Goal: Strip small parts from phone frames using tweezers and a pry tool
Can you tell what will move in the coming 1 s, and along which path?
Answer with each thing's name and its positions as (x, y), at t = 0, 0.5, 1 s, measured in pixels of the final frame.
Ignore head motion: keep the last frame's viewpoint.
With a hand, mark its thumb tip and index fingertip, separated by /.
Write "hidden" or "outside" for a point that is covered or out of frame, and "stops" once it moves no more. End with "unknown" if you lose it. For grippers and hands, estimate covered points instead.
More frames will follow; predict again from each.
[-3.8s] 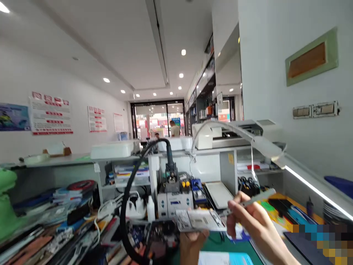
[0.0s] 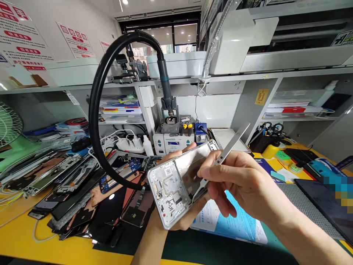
right hand: (199, 168)/(209, 185) (202, 167)/(207, 177) (202, 165)/(210, 180)

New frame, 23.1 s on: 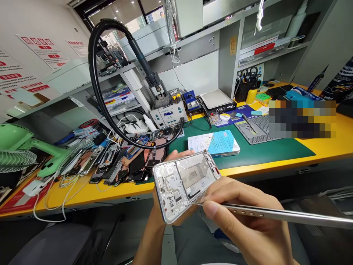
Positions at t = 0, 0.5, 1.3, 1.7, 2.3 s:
silver phone frame: (186, 184) (182, 189) (188, 182) (185, 172) (184, 172)
long metal scalpel-style pry tool: (276, 214) (263, 225) (268, 201) (241, 231) (241, 226)
left hand: (174, 172)/(172, 153) (168, 175)/(173, 157) (190, 187)/(176, 153) (199, 185)/(171, 155) (200, 181)/(171, 157)
right hand: (206, 202)/(207, 214) (208, 216)/(204, 228) (205, 196)/(211, 213) (207, 207)/(200, 210) (209, 202)/(202, 205)

